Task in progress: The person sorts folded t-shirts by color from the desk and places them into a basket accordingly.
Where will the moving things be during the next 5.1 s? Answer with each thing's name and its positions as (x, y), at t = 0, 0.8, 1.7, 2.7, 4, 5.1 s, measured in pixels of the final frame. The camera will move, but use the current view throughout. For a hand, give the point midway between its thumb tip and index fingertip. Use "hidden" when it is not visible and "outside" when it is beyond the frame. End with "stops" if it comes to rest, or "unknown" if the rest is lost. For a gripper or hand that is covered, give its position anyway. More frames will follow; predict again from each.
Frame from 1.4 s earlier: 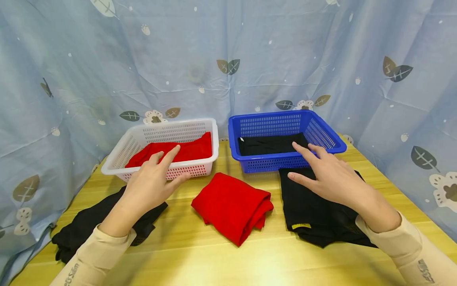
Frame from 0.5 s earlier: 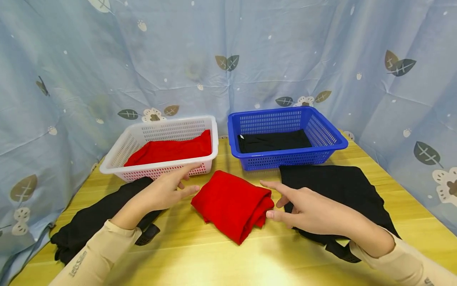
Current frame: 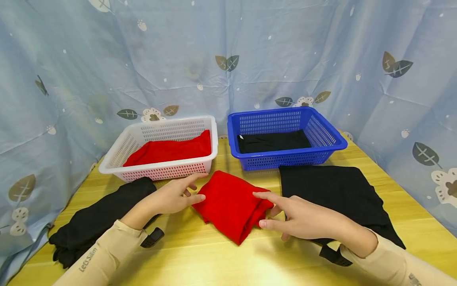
folded red t-shirt: (232, 205) (232, 206) (229, 211) (228, 213) (226, 204) (204, 165)
left hand: (205, 187) (208, 198) (203, 221) (214, 204) (211, 200) (187, 163)
right hand: (254, 208) (251, 210) (249, 207) (242, 202) (240, 196) (219, 157)

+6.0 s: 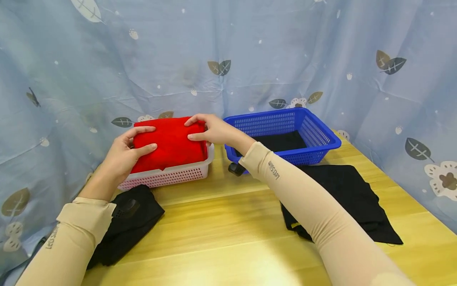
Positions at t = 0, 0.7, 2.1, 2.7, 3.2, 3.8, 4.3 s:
folded red t-shirt: (170, 143) (169, 149) (166, 157) stops
left hand: (154, 135) (156, 145) (151, 161) (150, 160) (151, 160) (155, 158) (155, 157)
right hand: (185, 132) (181, 142) (180, 155) (176, 158) (174, 161) (173, 160) (180, 155)

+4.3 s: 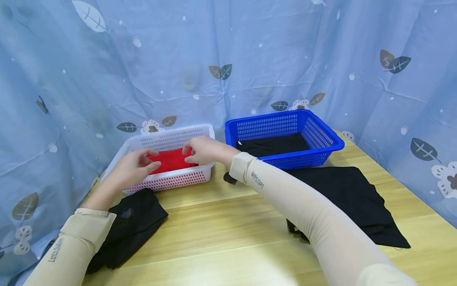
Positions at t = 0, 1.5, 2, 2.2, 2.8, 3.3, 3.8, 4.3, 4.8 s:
folded black t-shirt: (121, 230) (121, 230) (121, 230) (121, 230) (121, 230) (131, 231) (142, 228) (150, 225) (153, 220)
left hand: (158, 161) (92, 228) unknown
right hand: (182, 159) (158, 206) (148, 215) (145, 215) (146, 223) (155, 219) (159, 211) (162, 208) (168, 207)

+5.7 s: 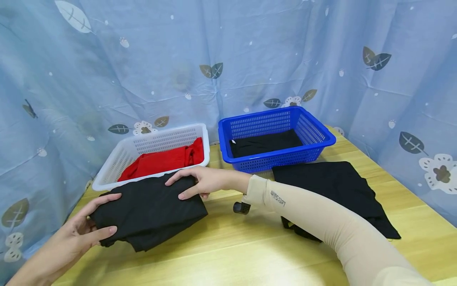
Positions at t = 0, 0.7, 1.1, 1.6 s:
folded black t-shirt: (151, 208) (175, 185) (196, 166) (222, 143)
left hand: (114, 211) (140, 185) (165, 163) (194, 140)
right hand: (171, 193) (194, 169) (215, 152) (237, 132)

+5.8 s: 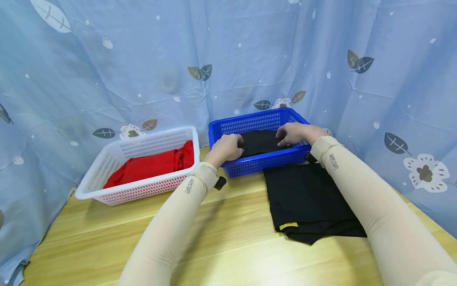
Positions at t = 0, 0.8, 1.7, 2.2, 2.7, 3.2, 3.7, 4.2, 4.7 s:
left hand: (241, 146) (253, 154) (277, 192) (281, 200) (282, 199) (282, 197) (286, 199) (285, 201) (290, 196)
right hand: (276, 141) (287, 139) (338, 164) (347, 186) (340, 184) (334, 187) (327, 194) (327, 200) (334, 196)

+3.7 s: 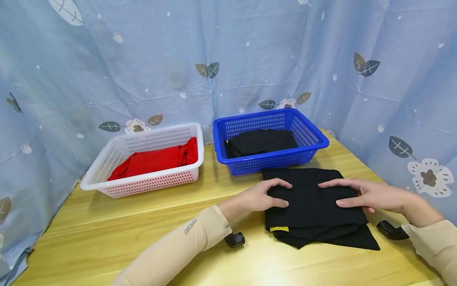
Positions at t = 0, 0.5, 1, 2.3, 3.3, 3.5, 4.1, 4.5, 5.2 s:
folded black t-shirt with yellow tag: (314, 206) (315, 207) (319, 203) (319, 180) (275, 137) (269, 133) (264, 124) (262, 126) (263, 135)
left hand: (289, 197) (288, 199) (294, 194) (289, 171) (251, 131) (245, 127) (239, 119) (239, 125) (243, 137)
right hand: (329, 193) (329, 199) (337, 195) (339, 169) (293, 126) (287, 122) (278, 113) (277, 119) (278, 131)

